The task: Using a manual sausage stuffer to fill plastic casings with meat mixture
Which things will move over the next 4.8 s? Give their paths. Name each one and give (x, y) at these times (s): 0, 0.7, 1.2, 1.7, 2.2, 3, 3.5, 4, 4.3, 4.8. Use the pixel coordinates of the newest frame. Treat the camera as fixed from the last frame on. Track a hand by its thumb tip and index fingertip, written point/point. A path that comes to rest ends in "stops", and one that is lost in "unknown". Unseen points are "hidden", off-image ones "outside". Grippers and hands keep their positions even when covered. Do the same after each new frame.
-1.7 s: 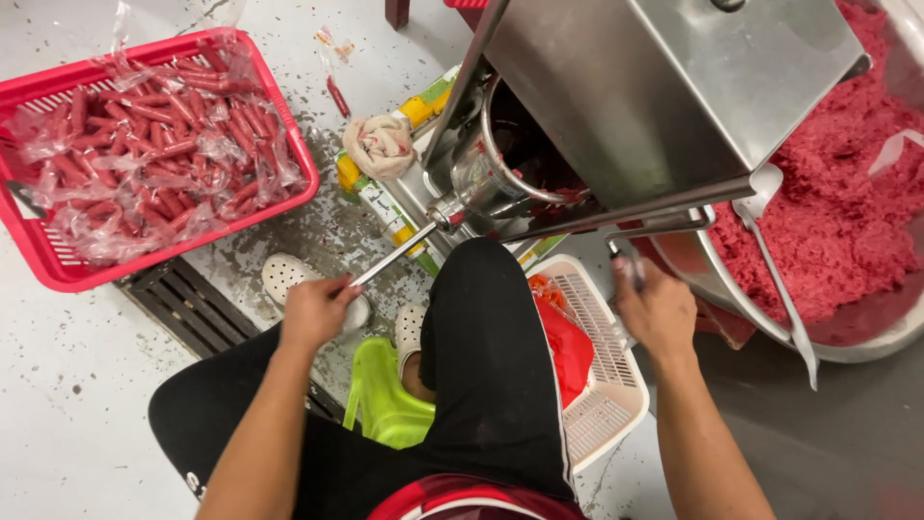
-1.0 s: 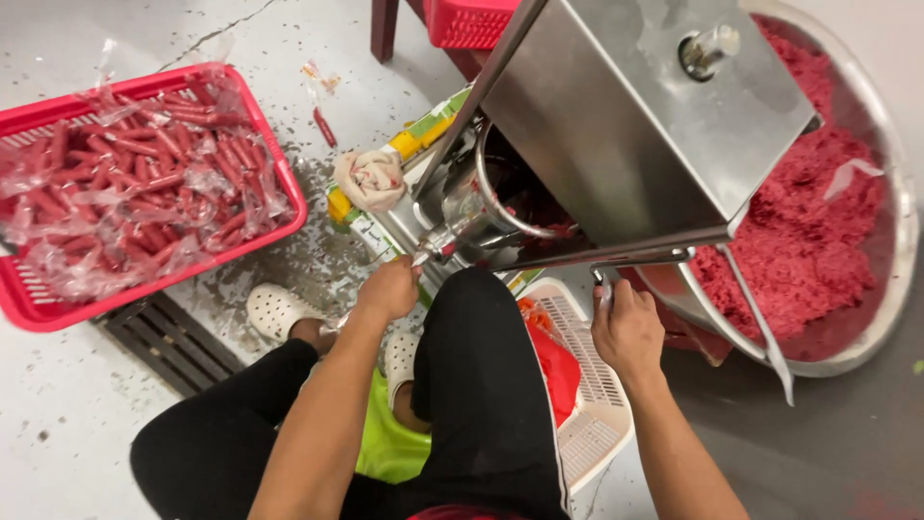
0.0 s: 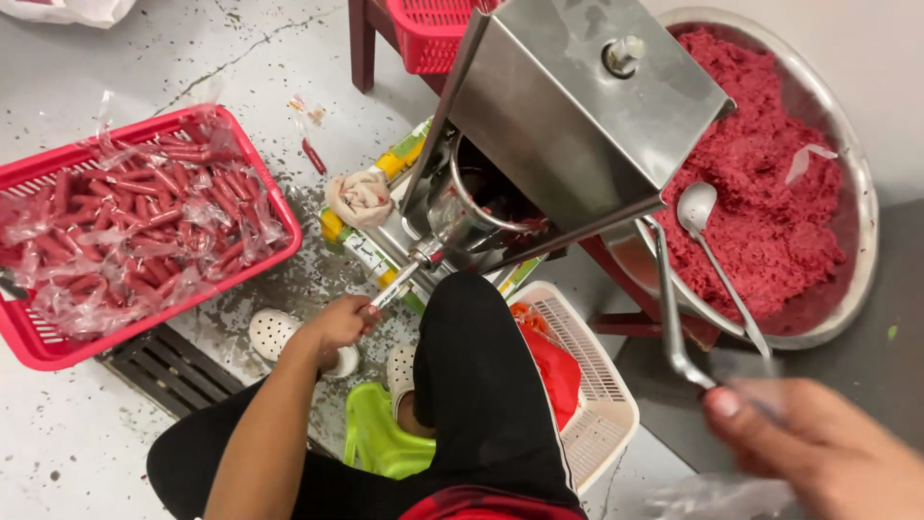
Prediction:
metal crank handle with black grip: (673, 332) (734, 308) (758, 298) (605, 265) (605, 265) (605, 265) (605, 265) (602, 261) (596, 257) (579, 289)
bunch of empty clear plastic casings: (722, 494) (759, 426) (777, 394) (558, 412) (522, 448) (576, 430) (591, 420) (593, 302) (594, 279) (553, 333)
clear plastic sausage casing: (375, 306) (354, 329) (350, 333) (224, 221) hidden hidden hidden hidden hidden hidden
clear plastic sausage casing: hidden hidden hidden hidden (505, 370) (320, 348) (330, 338) (382, 305) (355, 328) (372, 309)
left hand: (374, 313)/(383, 322) (365, 325)/(365, 340) (353, 339)/(357, 347) (243, 230)/(243, 246) (496, 389)/(499, 355) (326, 346)/(317, 346) (333, 341)/(321, 329) (384, 306)/(377, 311) (354, 335)/(356, 330) (369, 324)/(362, 333)

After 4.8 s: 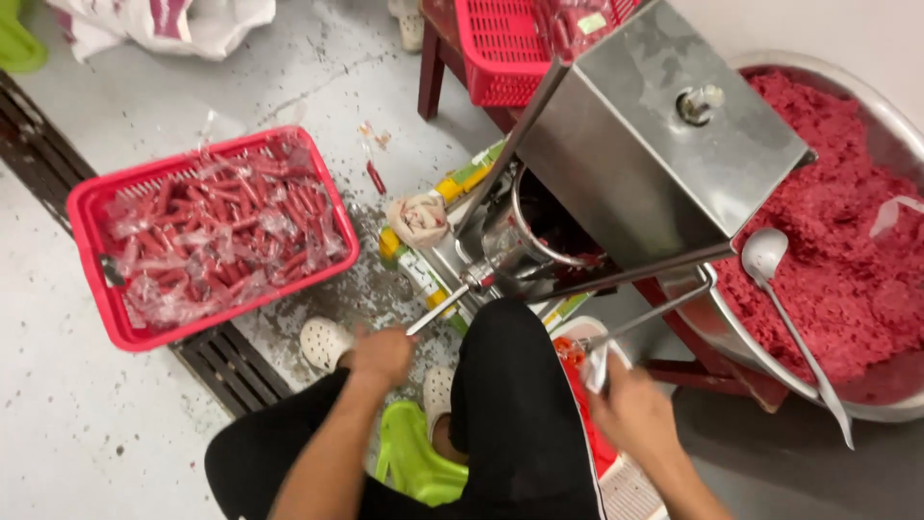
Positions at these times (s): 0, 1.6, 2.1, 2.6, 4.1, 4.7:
metal crank handle with black grip: (630, 325) hidden hidden (655, 363) (632, 322) (632, 322)
bunch of empty clear plastic casings: (595, 370) hidden hidden (649, 440) (508, 483) (625, 515)
clear plastic sausage casing: (414, 328) (405, 342) (391, 352) (393, 352) hidden hidden
clear plastic sausage casing: hidden hidden hidden hidden (462, 425) (368, 372)
left hand: (410, 342)/(403, 351) (414, 339)/(408, 358) (393, 365)/(384, 381) (402, 355)/(386, 382) (448, 418)/(464, 391) (374, 368)/(365, 370)

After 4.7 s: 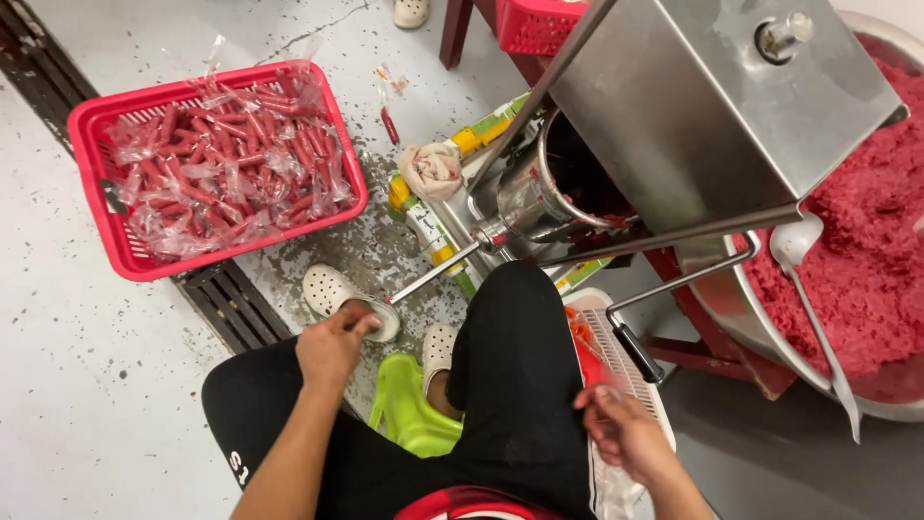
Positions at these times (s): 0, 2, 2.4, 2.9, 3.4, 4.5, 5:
metal crank handle with black grip: (650, 292) (866, 188) (770, 263) (759, 263) (881, 266) (683, 353) (683, 353)
bunch of empty clear plastic casings: (614, 484) (868, 222) hidden hidden hidden (492, 480) (484, 484)
clear plastic sausage casing: (368, 318) (447, 266) (403, 301) (390, 311) (385, 302) hidden hidden
clear plastic sausage casing: hidden hidden hidden hidden hidden (477, 395) (439, 405)
left hand: (374, 314)/(366, 316) (453, 269)/(446, 288) (436, 276)/(432, 295) (418, 287)/(413, 307) (410, 304)/(390, 313) (472, 383)/(469, 385) (415, 391)/(438, 384)
right hand: (597, 391)/(580, 406) (852, 212)/(911, 188) (750, 264)/(753, 288) (736, 257)/(737, 288) outside/(897, 337) (462, 422)/(467, 420) (455, 453)/(458, 465)

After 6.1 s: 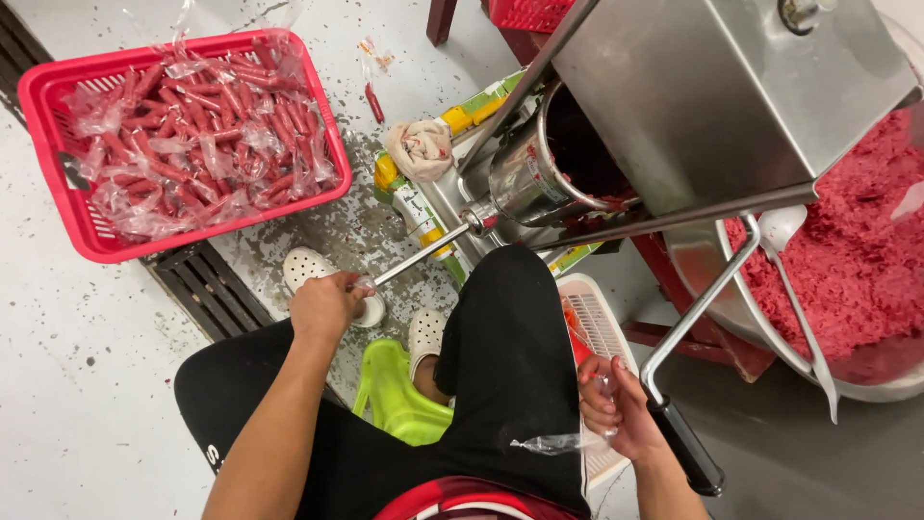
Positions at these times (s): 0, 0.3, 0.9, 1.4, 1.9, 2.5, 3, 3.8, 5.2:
metal crank handle with black grip: (676, 332) (675, 335) (885, 165) (664, 268) (651, 283) (729, 232) (849, 323) outside (707, 237)
bunch of empty clear plastic casings: (577, 439) (595, 435) outside hidden hidden (698, 294) hidden hidden hidden
clear plastic sausage casing: (361, 285) (384, 278) (426, 257) (424, 258) (377, 286) (377, 286) (354, 262) hidden hidden
clear plastic sausage casing: hidden hidden hidden hidden hidden hidden hidden (532, 379) (364, 287)
left hand: (364, 289)/(355, 280) (400, 279)/(384, 287) (416, 276)/(408, 280) (429, 255)/(426, 272) (405, 268)/(404, 287) (387, 293)/(384, 306) (347, 250)/(350, 258) (536, 385)/(526, 342) (361, 284)/(358, 277)
right hand: (613, 359)/(586, 383) (683, 364)/(611, 392) (854, 302)/(862, 305) (645, 291)/(639, 321) (621, 329)/(632, 370) (718, 256)/(721, 260) (920, 449)/(852, 419) (558, 373)/(555, 299) (711, 269)/(757, 253)

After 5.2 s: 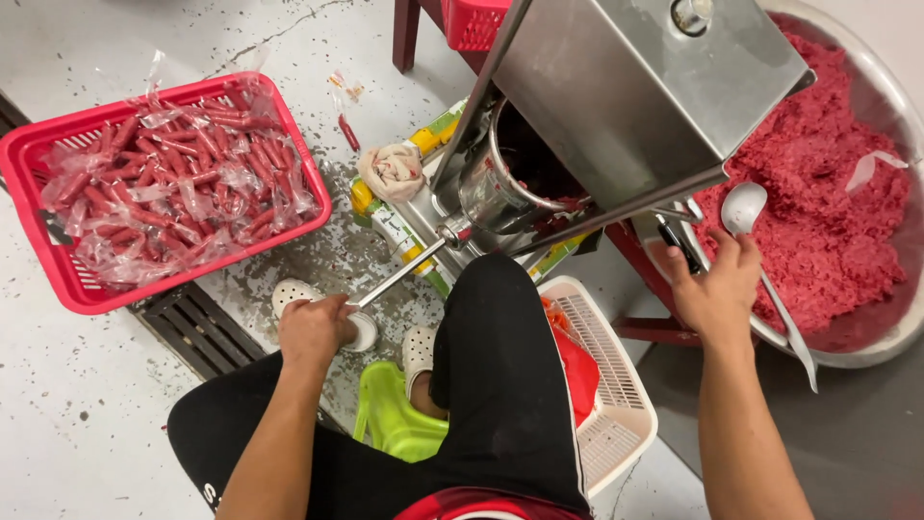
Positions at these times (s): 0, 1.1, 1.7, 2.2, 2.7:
metal crank handle with black grip: (664, 221) (663, 218) (610, 292) (680, 310) (620, 302)
clear plastic sausage casing: (349, 306) (433, 242) (420, 258) (360, 305) (368, 299)
left hand: (346, 303)/(343, 297) (435, 250)/(431, 234) (419, 270)/(413, 282) (391, 282)/(394, 301) (382, 295)/(366, 321)
right hand: (673, 252)/(717, 232) (622, 248)/(668, 233) (561, 404)/(603, 406) (680, 466)/(704, 438) (569, 395)/(607, 404)

